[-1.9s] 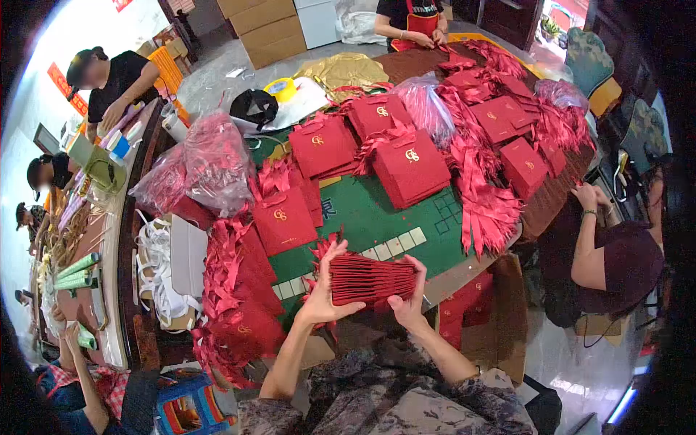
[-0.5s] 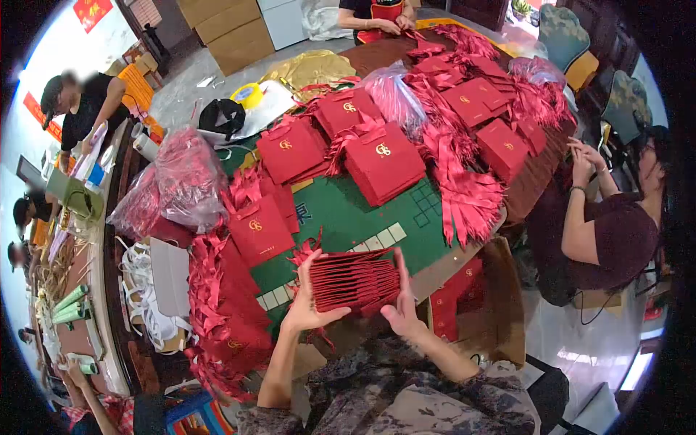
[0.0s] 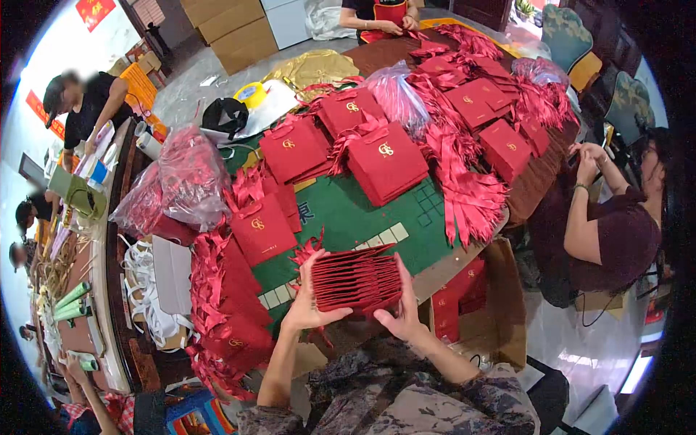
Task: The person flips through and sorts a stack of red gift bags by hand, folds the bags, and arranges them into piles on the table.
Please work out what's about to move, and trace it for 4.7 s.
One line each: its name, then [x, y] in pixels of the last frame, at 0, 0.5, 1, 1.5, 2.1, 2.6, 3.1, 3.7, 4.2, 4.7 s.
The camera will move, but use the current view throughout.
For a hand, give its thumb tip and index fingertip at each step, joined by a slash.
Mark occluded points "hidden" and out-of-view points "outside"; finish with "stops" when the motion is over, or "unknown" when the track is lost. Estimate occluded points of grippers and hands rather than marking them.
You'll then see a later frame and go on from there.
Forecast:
stack of red gift bags with ribbon handles: [356, 281] [352, 278] [356, 280] [355, 282] [356, 282] [356, 282] [356, 283] [353, 282] [341, 285] [346, 266]
left hand: [351, 313]/[321, 250] [349, 303]/[326, 261] stops
right hand: [374, 314]/[399, 258] [364, 294]/[389, 254] [371, 306]/[395, 255] [373, 303]/[397, 271] [376, 305]/[400, 277] [373, 308]/[402, 269] [375, 305]/[409, 257] [376, 300]/[384, 253] [364, 292]/[361, 264] [367, 255]/[369, 238]

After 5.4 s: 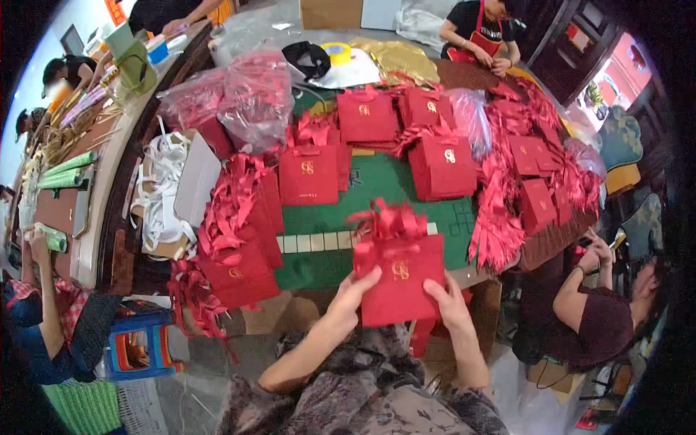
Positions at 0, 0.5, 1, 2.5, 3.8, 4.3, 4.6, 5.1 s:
stack of red gift bags with ribbon handles: [400, 277] [397, 297] [403, 312] [400, 310] [394, 288] [383, 225] [383, 229] [419, 253]
left hand: [376, 271]/[371, 267] [380, 294]/[373, 281] [389, 311]/[382, 291] [389, 329]/[380, 306] [387, 281]/[378, 257] [373, 211]/[367, 203] [373, 212]/[366, 209] [411, 237]/[404, 228]
right hand: [425, 282]/[423, 269] [422, 298]/[418, 285] [423, 287]/[430, 274] [421, 281]/[416, 270] [419, 269]/[418, 253] [401, 199]/[392, 197] [399, 205]/[394, 206] [434, 232]/[429, 232]

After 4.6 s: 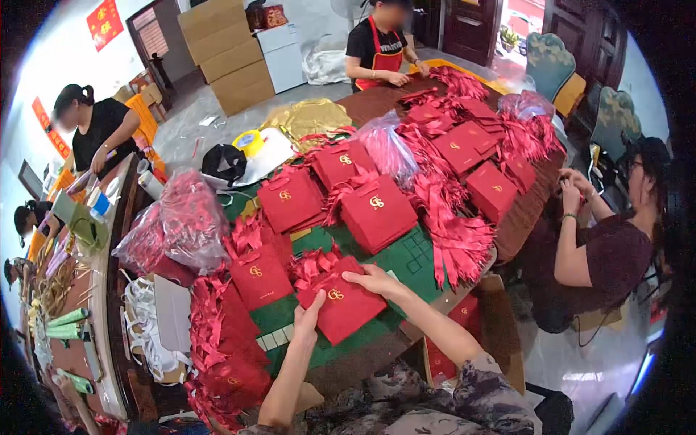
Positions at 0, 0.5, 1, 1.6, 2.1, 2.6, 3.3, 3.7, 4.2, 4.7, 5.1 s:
stack of red gift bags with ribbon handles: [339, 300] [382, 306] [369, 304] [413, 288] [424, 280] [416, 282] [414, 275] [413, 274] [412, 273] [411, 274] [406, 275]
left hand: [322, 291]/[319, 287] [365, 299]/[359, 291] [355, 295]/[348, 291] [398, 280]/[381, 271] [409, 271]/[383, 273] [400, 282]/[388, 283] [395, 283]/[392, 288] [394, 283]/[391, 293] [395, 282]/[392, 292] [409, 289]/[386, 278] [406, 283]/[401, 255]
right hand: [343, 274]/[343, 274] [387, 282]/[387, 281] [375, 284]/[379, 279] [422, 263]/[424, 256] [430, 253]/[431, 246] [415, 259]/[416, 253] [400, 260]/[397, 254] [399, 261]/[397, 246] [416, 265]/[422, 243] [405, 279]/[410, 258] [406, 281]/[409, 257]

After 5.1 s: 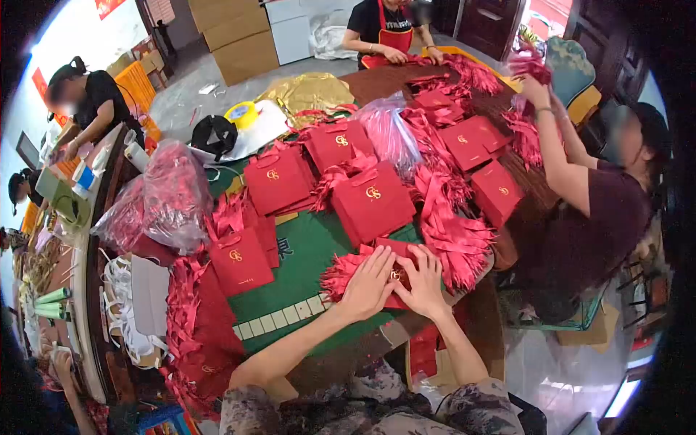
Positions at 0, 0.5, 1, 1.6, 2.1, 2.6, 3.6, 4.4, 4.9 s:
stack of red gift bags with ribbon handles: [278, 181] [278, 181] [278, 181] [278, 181] [278, 179] [280, 174] [265, 160] [279, 324] [314, 361]
left hand: [395, 285]/[392, 254] [393, 283]/[392, 254] [401, 280]/[395, 248] [282, 210]/[292, 214] [282, 193]/[293, 204] [284, 180]/[295, 189] [262, 168]/[256, 173] [286, 341]/[271, 332] [299, 381]/[287, 362]
right hand: [395, 283]/[401, 257] [400, 278]/[402, 255] [423, 268]/[424, 252] [331, 344]/[327, 339] [327, 330]/[321, 325] [304, 285]/[301, 273] [307, 269]/[313, 250] [306, 320]/[321, 297] [337, 352]/[356, 316]

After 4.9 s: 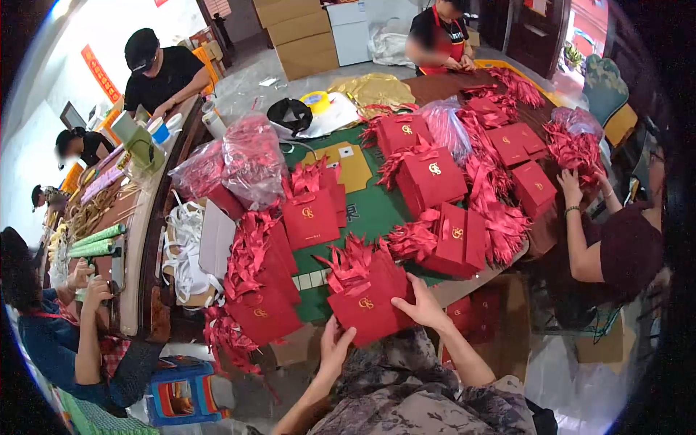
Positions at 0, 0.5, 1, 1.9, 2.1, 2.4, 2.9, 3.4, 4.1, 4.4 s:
stack of red gift bags with ribbon handles: [371, 306] [375, 303] [380, 294] [388, 299] [388, 301] [397, 309] [398, 313] [359, 292] [374, 282] [378, 283]
left hand: [351, 328]/[341, 312] [352, 308]/[342, 292] [357, 295]/[342, 280] [368, 296]/[348, 274] [364, 297]/[338, 263] [382, 308]/[369, 279] [377, 314]/[362, 293] [324, 313]/[300, 293] [330, 280]/[344, 260] [341, 284]/[352, 263]
right hand: [391, 301]/[410, 274] [395, 295]/[412, 273] [389, 314]/[414, 287] [411, 323]/[433, 307] [412, 324]/[432, 313] [419, 323]/[437, 315] [419, 314]/[429, 300] [390, 316]/[388, 294] [392, 316]/[409, 275] [388, 316]/[425, 276]

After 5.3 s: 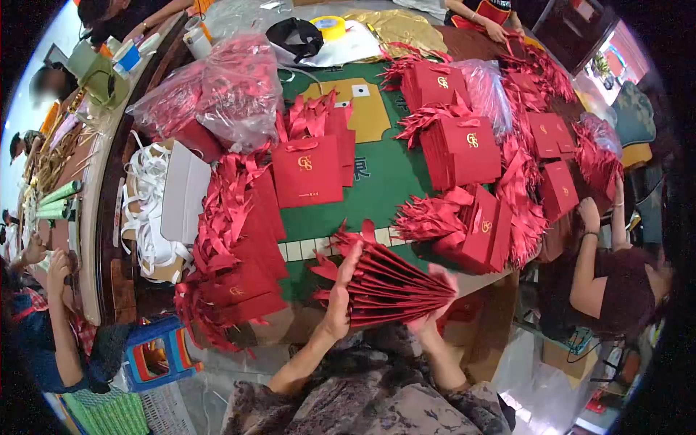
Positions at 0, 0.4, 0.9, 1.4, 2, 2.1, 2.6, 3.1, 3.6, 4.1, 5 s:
left hand: [339, 285]/[359, 249] [340, 268]/[353, 238] [351, 274]/[362, 243] [349, 277]/[348, 252] [343, 286]/[356, 274] [346, 288]/[358, 276] [346, 299]/[351, 282] [329, 276]/[324, 256] [345, 282]/[352, 265] [333, 267]/[346, 252] [320, 277]/[333, 241]
right hand: [404, 309]/[442, 274] [407, 303]/[441, 268] [434, 301]/[438, 270] [405, 316]/[431, 278] [400, 320]/[429, 281] [400, 319]/[428, 283] [400, 318]/[427, 283] [405, 314]/[428, 284] [400, 316]/[430, 286] [408, 292]/[427, 284] [414, 293]/[431, 285]

